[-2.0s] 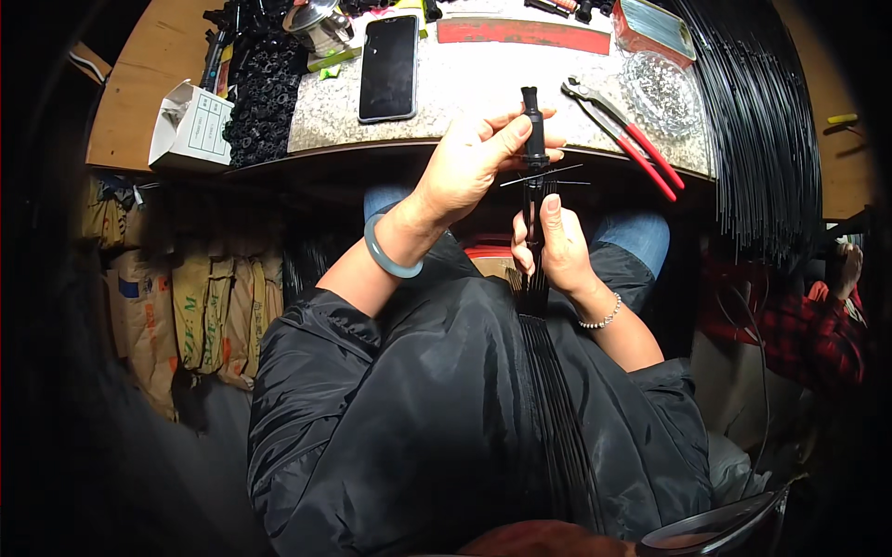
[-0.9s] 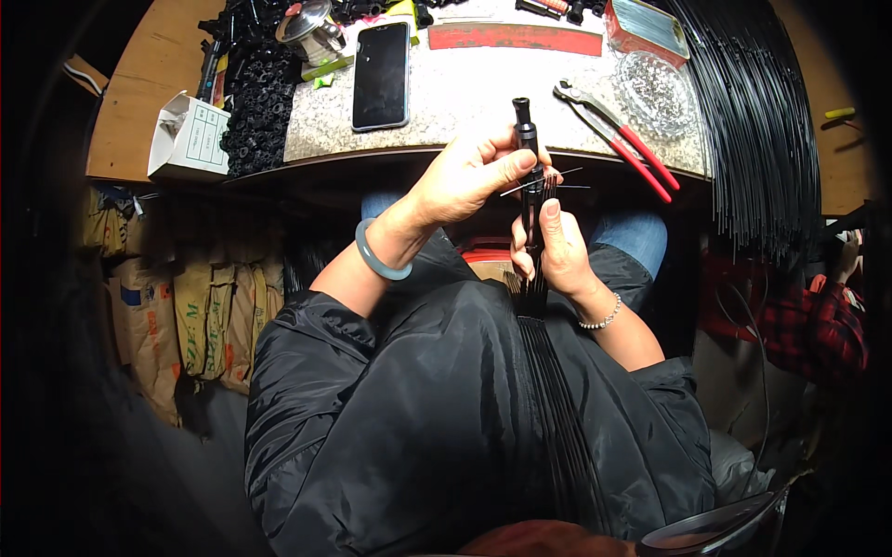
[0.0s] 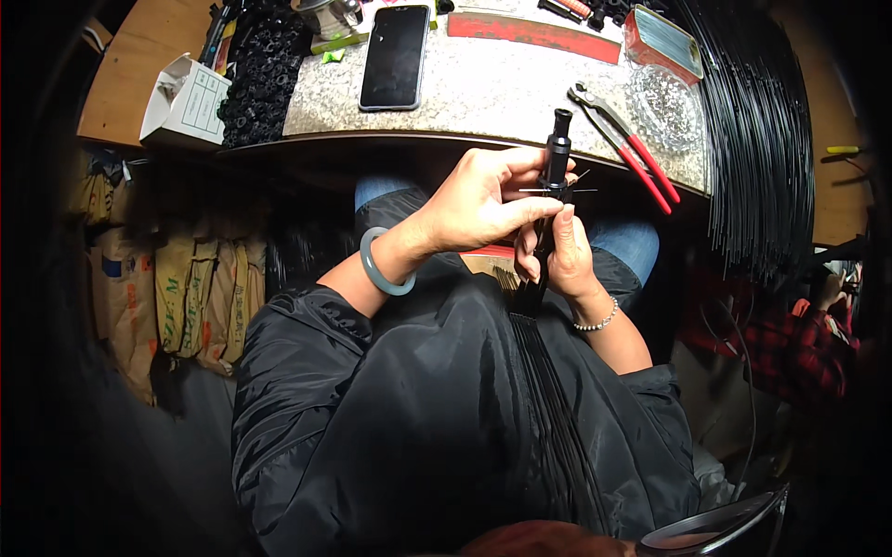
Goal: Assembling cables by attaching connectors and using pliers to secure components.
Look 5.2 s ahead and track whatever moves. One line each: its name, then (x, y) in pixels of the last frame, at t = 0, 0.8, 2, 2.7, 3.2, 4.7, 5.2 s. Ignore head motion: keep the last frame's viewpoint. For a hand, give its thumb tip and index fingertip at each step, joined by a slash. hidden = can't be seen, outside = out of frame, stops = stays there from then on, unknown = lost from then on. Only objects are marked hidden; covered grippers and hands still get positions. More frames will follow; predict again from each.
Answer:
black umbrella rib bundle with plastic hub: (552, 202) (567, 221) (538, 140) (534, 134) (529, 134) (516, 132) (522, 132)
left hand: (551, 209)/(565, 169) (546, 224)/(564, 204) (545, 142)/(545, 125) (533, 138)/(531, 109) (532, 137)/(529, 123) (517, 135)/(518, 110) (521, 132)/(518, 109)
right hand: (573, 203)/(527, 243) (576, 236)/(523, 254) (543, 170)/(543, 157) (539, 166)/(538, 155) (534, 162)/(531, 153) (529, 159)/(517, 150) (532, 155)/(526, 147)

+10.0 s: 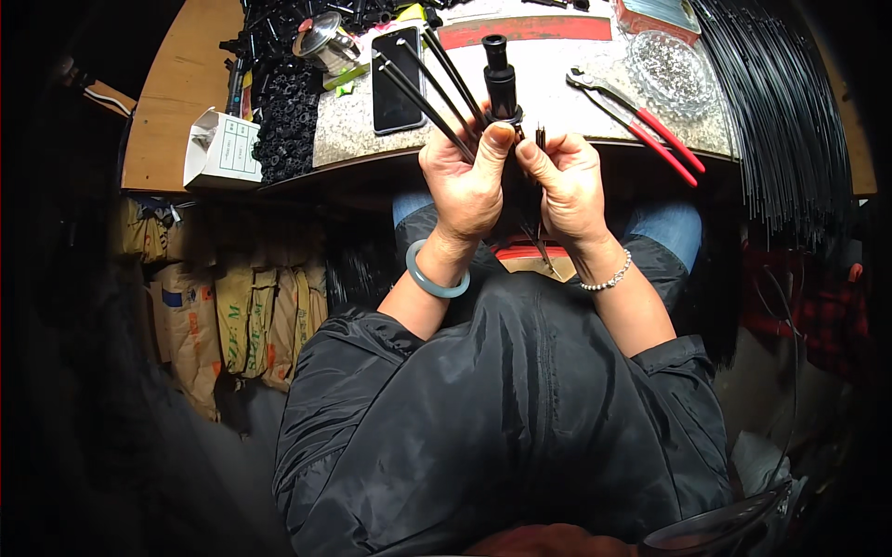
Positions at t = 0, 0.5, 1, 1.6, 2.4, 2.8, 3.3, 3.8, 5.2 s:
black umbrella rib bundle with plastic hub: (505, 121) (502, 122) (490, 121) stops
left hand: (505, 123)/(498, 102) (505, 128)/(499, 103) (496, 124)/(493, 98) (494, 132)/(494, 98) (495, 135)/(497, 102) (492, 135)/(494, 102) (494, 142)/(496, 108) (488, 142)/(490, 108) (483, 139)/(488, 104)
right hand: (520, 147)/(526, 144) (516, 151)/(521, 150) (512, 150)/(516, 140) (511, 147)/(509, 142) (514, 156)/(515, 153) (509, 149)/(509, 149) (510, 154)/(511, 147) (502, 165)/(506, 154) (509, 161)/(512, 151)

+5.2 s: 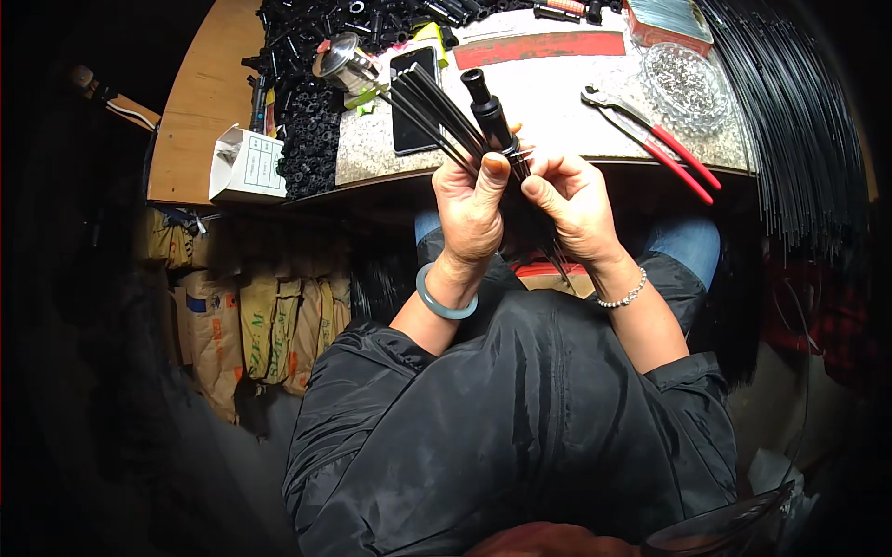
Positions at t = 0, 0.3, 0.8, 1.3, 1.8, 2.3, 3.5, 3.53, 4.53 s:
black umbrella rib bundle with plastic hub: (503, 148) (499, 143) (465, 144) (457, 142) (460, 146) (471, 151) (465, 153) (465, 153) (466, 146)
red-handled screwdriver: (555, 3) (555, 3) outside outside (696, 83) (536, 198) (529, 219) (530, 219) outside
left hand: (495, 164)/(500, 127) (494, 156)/(497, 124) (468, 152)/(470, 125) (456, 152)/(458, 125) (463, 158)/(467, 127) (474, 163)/(479, 135) (467, 164)/(472, 134) (467, 164)/(472, 134) (467, 155)/(476, 130)
right hand: (522, 183)/(525, 173) (526, 173)/(526, 167) (572, 8)/outside outside (745, 90)/(732, 71) (597, 291)/(624, 269) (561, 296)/(574, 267) (563, 295)/(575, 265) outside

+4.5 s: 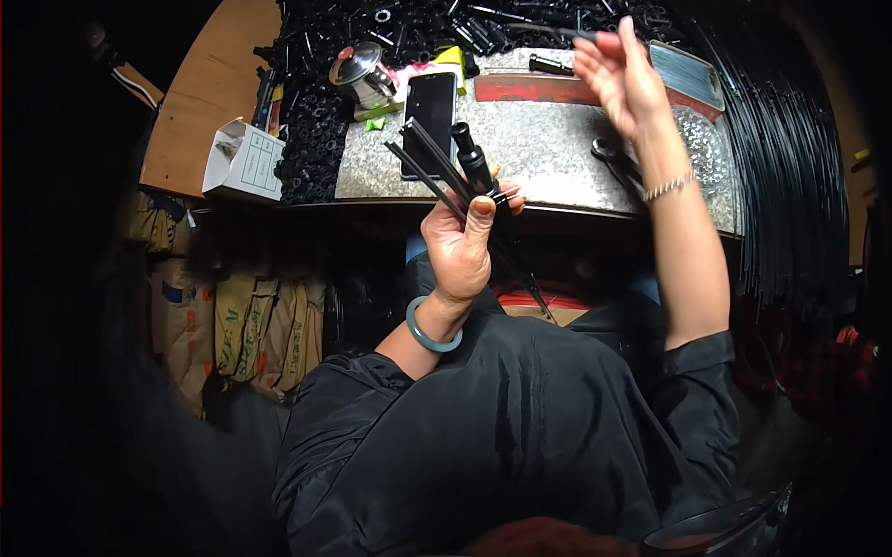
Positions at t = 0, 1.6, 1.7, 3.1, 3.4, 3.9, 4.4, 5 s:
black umbrella rib bundle with plastic hub: (484, 191) (505, 203) stops
left hand: (485, 202)/(493, 175) (507, 221)/(506, 176) (507, 221)/(507, 177) (506, 223)/(509, 183) (502, 219)/(509, 186) (504, 217)/(514, 184) (499, 218)/(509, 179) (500, 214)/(521, 186)
right hand: (631, 31)/(599, 42) (529, 219)/(518, 206) (528, 222)/(520, 211) (524, 232)/(523, 221) (519, 225)/(509, 202) (518, 224)/(508, 207) (524, 227)/(525, 218) (526, 213)/(515, 202)

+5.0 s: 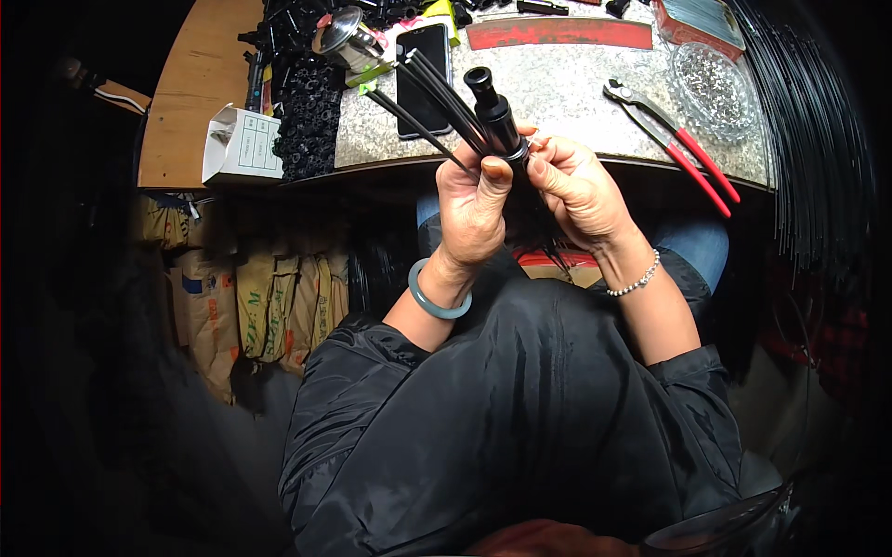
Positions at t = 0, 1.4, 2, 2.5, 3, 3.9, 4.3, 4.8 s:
black umbrella rib bundle with plastic hub: (509, 149) (491, 197) (491, 178) (421, 178) (468, 146) (468, 142) (465, 159) (466, 173)
red-handled pliers: (672, 141) (672, 141) (672, 141) (655, 132) (616, 205) (603, 208) (587, 222) (587, 246)
left hand: (498, 164)/(522, 132) (555, 189)/(554, 140) (533, 162)/(541, 129) (483, 148)/(492, 121) (510, 125)/(519, 94) (511, 131)/(511, 98) (515, 142)/(517, 104) (515, 154)/(529, 124)
right hand: (530, 161)/(518, 151) (521, 220)/(534, 209) (569, 196)/(576, 204) (664, 165)/(677, 160) (654, 249)/(659, 222) (660, 240)/(674, 230) (641, 273)/(673, 260) (615, 329)/(640, 301)

